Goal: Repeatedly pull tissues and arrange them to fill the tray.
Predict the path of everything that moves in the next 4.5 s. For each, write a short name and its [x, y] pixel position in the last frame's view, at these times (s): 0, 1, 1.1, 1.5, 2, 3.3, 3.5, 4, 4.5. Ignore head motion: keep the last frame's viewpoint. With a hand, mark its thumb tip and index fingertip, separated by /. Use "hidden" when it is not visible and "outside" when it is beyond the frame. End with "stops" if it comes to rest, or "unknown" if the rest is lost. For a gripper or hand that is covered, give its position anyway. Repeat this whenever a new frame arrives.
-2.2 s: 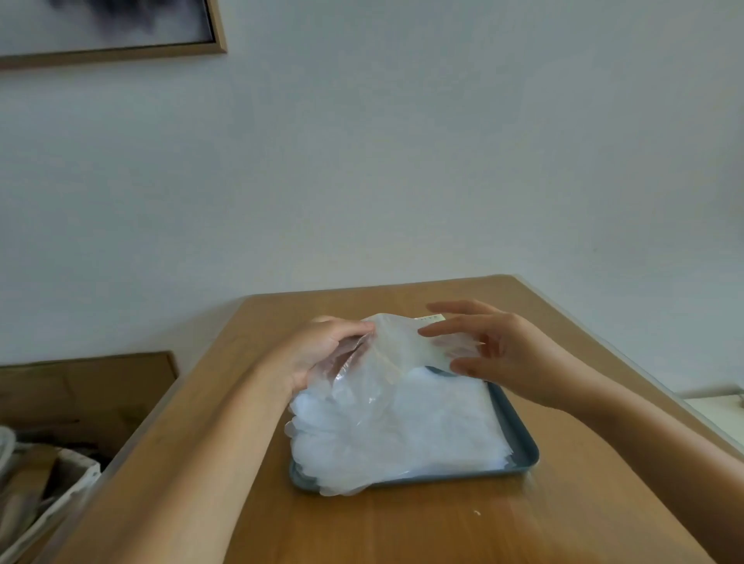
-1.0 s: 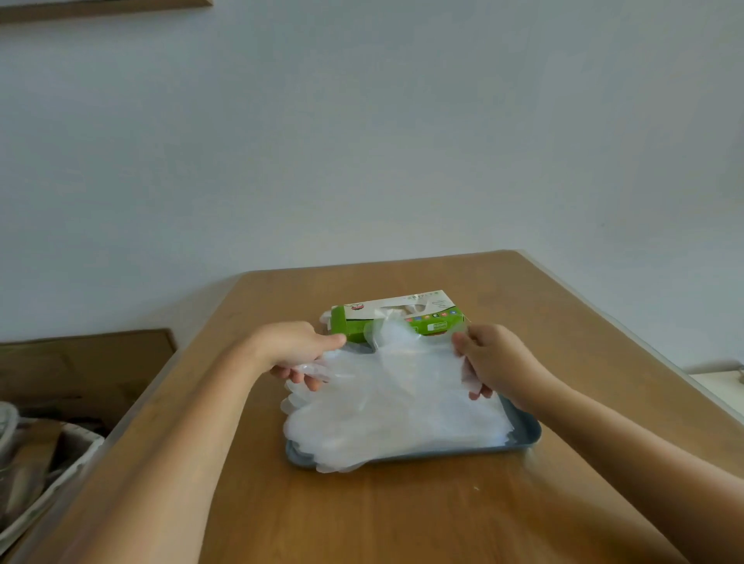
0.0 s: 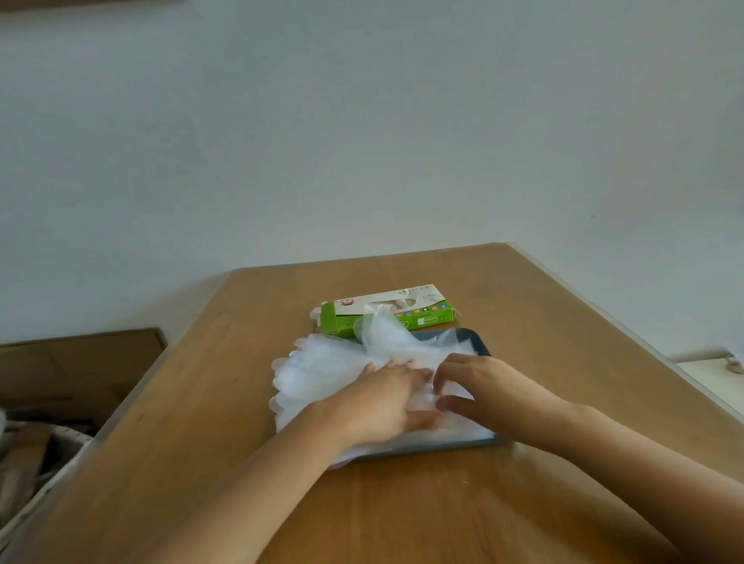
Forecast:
clear plastic glove: [378, 366] [405, 386] [403, 387] [397, 386] [403, 388] [390, 406] stops
left hand: [449, 412]/[442, 379] [404, 417]/[396, 374] [391, 413]/[393, 375] [376, 375]/[373, 383] [403, 408]/[399, 362] [362, 437]/[357, 348] [365, 342]/[359, 316] [370, 325]/[359, 292] [370, 323]/[358, 293]
right hand: [431, 401]/[427, 389] [440, 398]/[426, 371] [440, 398]/[428, 374] [437, 386]/[433, 374] [437, 372]/[434, 374] [460, 428]/[431, 375] [417, 317]/[415, 322] [389, 310]/[382, 310] [401, 260]/[401, 268]

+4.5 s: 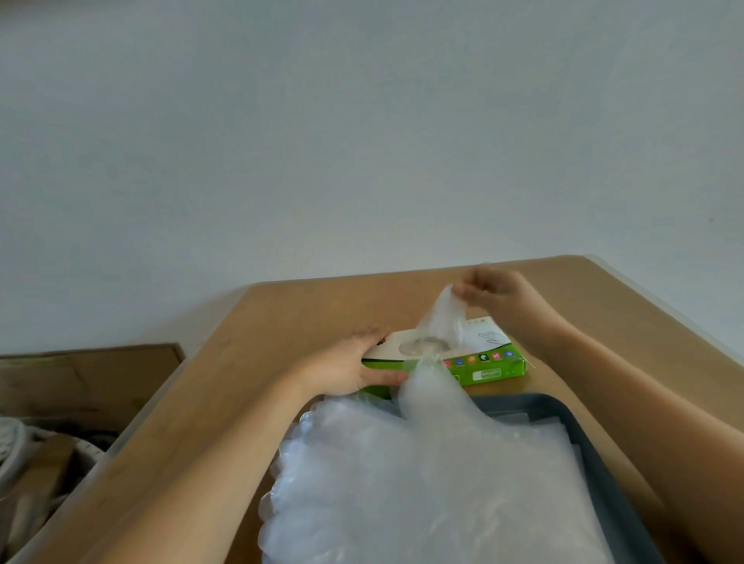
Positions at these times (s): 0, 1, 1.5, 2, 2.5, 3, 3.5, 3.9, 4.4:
clear plastic glove: [443, 320] [432, 431] [409, 462] [450, 507] [453, 491] [454, 501] [428, 494] stops
left hand: [407, 374]/[393, 326] [397, 368]/[399, 368] [371, 428]/[341, 434] [485, 517]/[500, 507] [490, 542]/[493, 429] outside/[450, 417] [375, 356]/[374, 343] [395, 373]/[389, 329] [396, 372]/[390, 327]
right hand: [452, 289]/[451, 299] outside/[465, 397] [502, 457]/[529, 530] [510, 465]/[552, 518] [508, 482]/[521, 443] outside/[474, 468] [465, 343]/[442, 334] [418, 353]/[413, 352] [424, 348]/[418, 347]

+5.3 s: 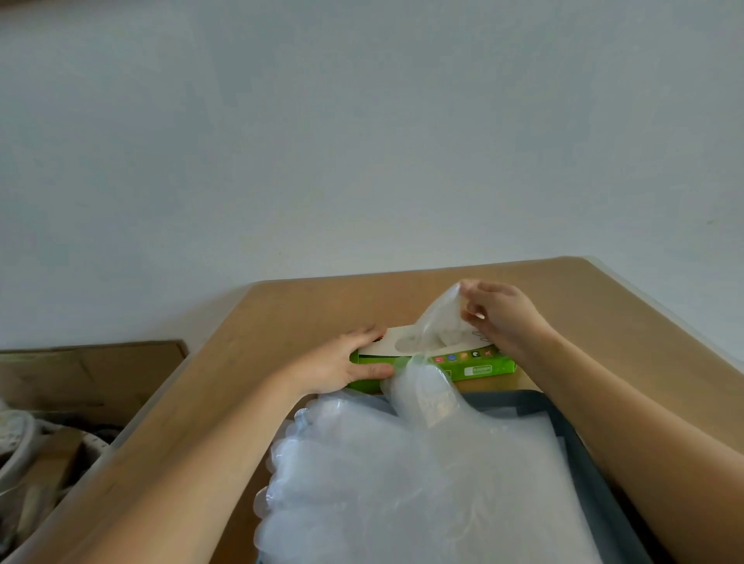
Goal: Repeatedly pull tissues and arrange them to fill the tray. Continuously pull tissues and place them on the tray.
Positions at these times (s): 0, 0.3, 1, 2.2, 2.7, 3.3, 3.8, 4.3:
clear plastic glove: [442, 320] [484, 302] [432, 381] [434, 462] [439, 475] [421, 476] stops
left hand: [393, 369]/[388, 327] [396, 341]/[388, 320] [406, 337]/[414, 356] [489, 504]/[480, 429] [475, 524]/[439, 417] [382, 347]/[371, 338] [385, 361]/[383, 326] [385, 360]/[383, 325]
right hand: [461, 286]/[459, 297] [483, 230]/[475, 237] [478, 474]/[429, 303] [528, 420]/[506, 446] outside/[467, 445] [446, 337]/[431, 340] [429, 346]/[425, 349] [422, 348]/[418, 349]

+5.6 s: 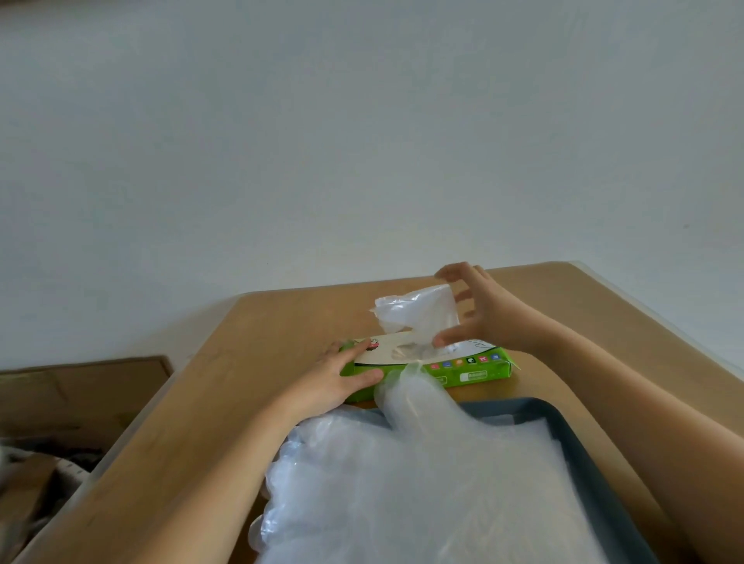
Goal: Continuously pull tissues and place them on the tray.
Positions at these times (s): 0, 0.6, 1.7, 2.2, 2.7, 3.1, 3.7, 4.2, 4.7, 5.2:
clear plastic glove: [421, 316] [412, 315] [458, 305] [544, 341] [456, 364] [414, 454] [453, 505] [445, 493] [416, 512] [447, 502]
left hand: [383, 369]/[379, 336] [428, 325]/[416, 319] [387, 300]/[389, 258] [489, 275]/[497, 255] [358, 328]/[381, 345] [385, 440]/[353, 457] [491, 485]/[475, 480] [497, 552]/[469, 423] [472, 532]/[474, 429] [491, 552]/[471, 424]
right hand: [428, 340]/[437, 283] [440, 304]/[434, 292] [477, 241]/[494, 276] [456, 254]/[505, 261] [511, 307]/[514, 352] [476, 441]/[493, 447] [509, 447]/[527, 467] outside/[466, 512] outside outside/[445, 456]

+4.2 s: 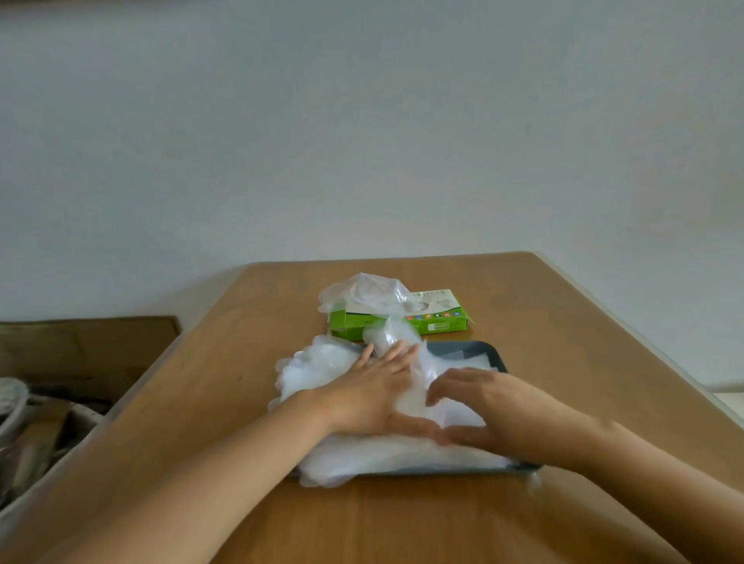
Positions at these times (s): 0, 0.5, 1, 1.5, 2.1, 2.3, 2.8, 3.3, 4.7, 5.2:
clear plastic glove: [407, 401] [385, 416] [408, 407] [393, 413] [393, 413] [393, 413] [393, 413] [393, 413] hidden hidden
clear plastic glove: [370, 294] [370, 294] [370, 294] [370, 294] [367, 299] [377, 287] [399, 273] [413, 268] [412, 405] [400, 412]
left hand: [437, 429]/[429, 355] [422, 419]/[430, 354] [433, 430]/[430, 355] [352, 348]/[341, 323] [371, 328]/[375, 315] [372, 330]/[374, 315] [371, 265]/[327, 217] [358, 251]/[365, 264] [433, 408]/[420, 361] [349, 423]/[359, 356]
right hand: [429, 430]/[418, 401] [400, 446]/[376, 421] [425, 427]/[407, 364] [415, 377]/[404, 349] [389, 295]/[389, 300] [404, 266]/[401, 283] [392, 236]/[398, 242] [422, 192]/[423, 223] [442, 384]/[438, 345] [461, 399]/[453, 382]

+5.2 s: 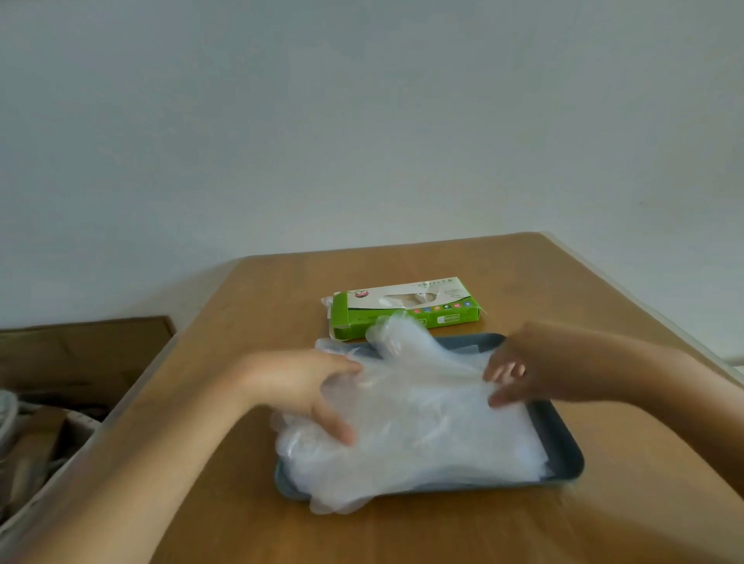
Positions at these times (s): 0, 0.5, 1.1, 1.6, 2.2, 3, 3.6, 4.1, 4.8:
clear plastic glove: hidden hidden hidden [419, 268] [418, 269] [437, 273] [412, 314] [429, 348] [398, 404]
left hand: [360, 434]/[367, 356] [375, 320]/[375, 296] [370, 315]/[375, 294] [370, 315]/[373, 295] [369, 320]/[371, 296] [391, 206]/[428, 232] [426, 266]/[413, 289] [424, 283]/[398, 329] [277, 333]/[306, 350]
right hand: [483, 403]/[472, 382] [398, 305]/[379, 304] [405, 290]/[405, 293] [435, 236]/[430, 259] [426, 247]/[424, 245] [419, 207]/[412, 197] [401, 322]/[436, 325] [447, 327]/[429, 342] [417, 335]/[414, 361]

